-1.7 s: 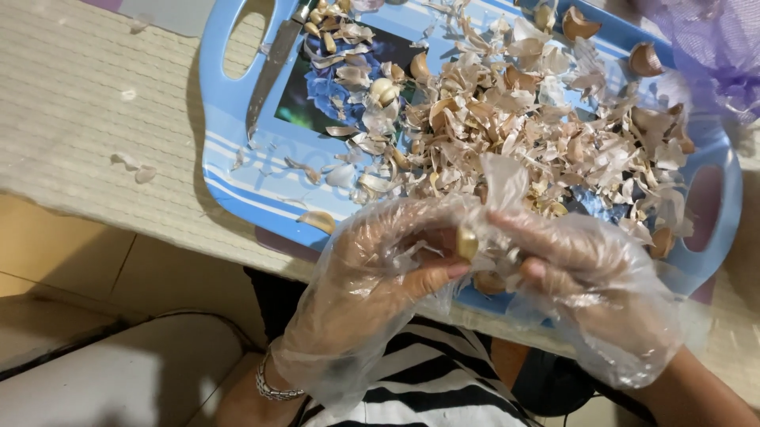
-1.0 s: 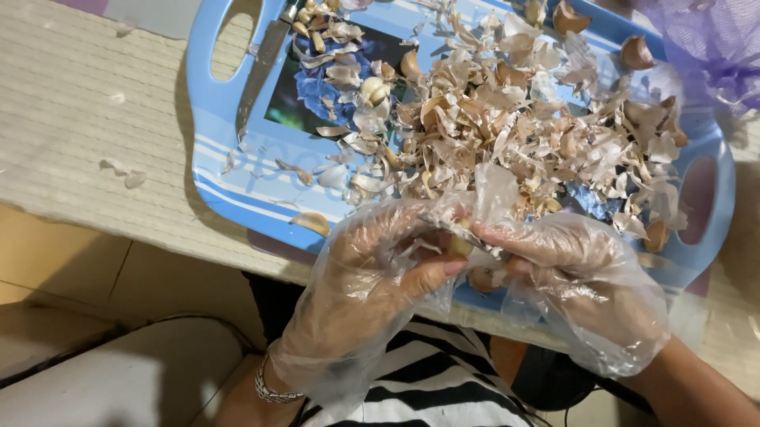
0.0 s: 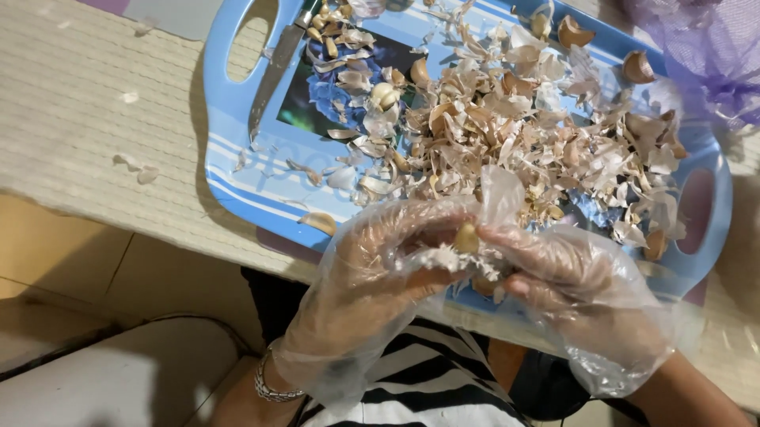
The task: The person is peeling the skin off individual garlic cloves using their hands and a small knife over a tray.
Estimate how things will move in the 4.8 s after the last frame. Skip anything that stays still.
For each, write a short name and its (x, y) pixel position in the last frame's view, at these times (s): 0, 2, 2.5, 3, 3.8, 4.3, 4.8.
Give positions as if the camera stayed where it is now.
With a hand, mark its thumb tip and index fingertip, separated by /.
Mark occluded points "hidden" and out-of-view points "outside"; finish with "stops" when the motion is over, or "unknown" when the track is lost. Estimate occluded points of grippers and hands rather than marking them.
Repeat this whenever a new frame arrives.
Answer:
garlic clove: (467, 238) (475, 232) (472, 224) (471, 224) (477, 241) (454, 235) (462, 237)
small green-handled knife: (484, 266) (490, 238) (483, 256) (485, 245) (504, 221) (519, 211) (524, 210)
left hand: (456, 278)/(407, 203) (400, 208)/(477, 229) (462, 247)/(468, 203) (471, 262)/(472, 219) (472, 266)/(483, 216) (472, 257)/(485, 205) (455, 252)/(473, 211)
right hand: (508, 289)/(490, 247) (524, 263)/(513, 242) (517, 280)/(486, 234) (524, 277)/(506, 241) (547, 252)/(521, 214) (545, 240)/(528, 198) (547, 240)/(528, 214)

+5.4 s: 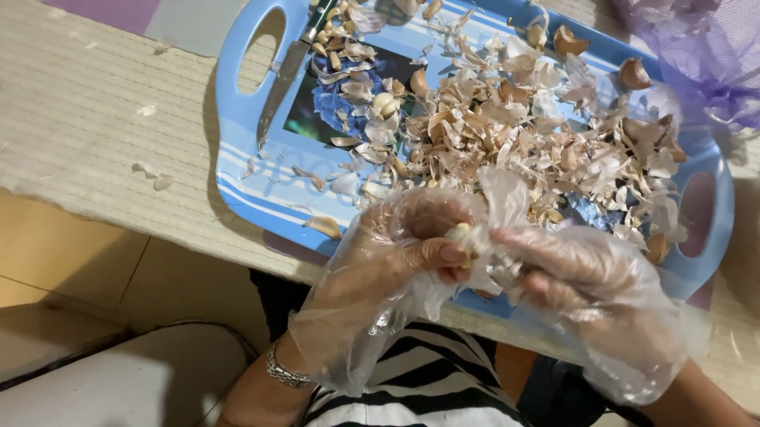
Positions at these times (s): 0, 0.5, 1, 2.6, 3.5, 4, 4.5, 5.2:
garlic clove: (463, 240) (469, 230) (468, 228) (477, 247) (476, 222) (493, 220) (488, 216) hidden
small green-handled knife: (503, 268) (490, 266) (488, 260) (490, 238) (522, 219) (504, 220) (556, 237) (711, 285)
left hand: (458, 259)/(470, 232) (389, 217)/(457, 222) (417, 239)/(437, 209) (458, 255)/(469, 236) (463, 219)/(495, 200) (479, 219)/(496, 214) (487, 224)/(496, 201) (708, 274)/(714, 228)
right hand: (534, 259)/(508, 239) (514, 287)/(495, 253) (517, 285)/(494, 246) (533, 241)/(525, 235) (539, 243)/(514, 208) (556, 245)/(529, 213) (565, 222)/(523, 201) outside

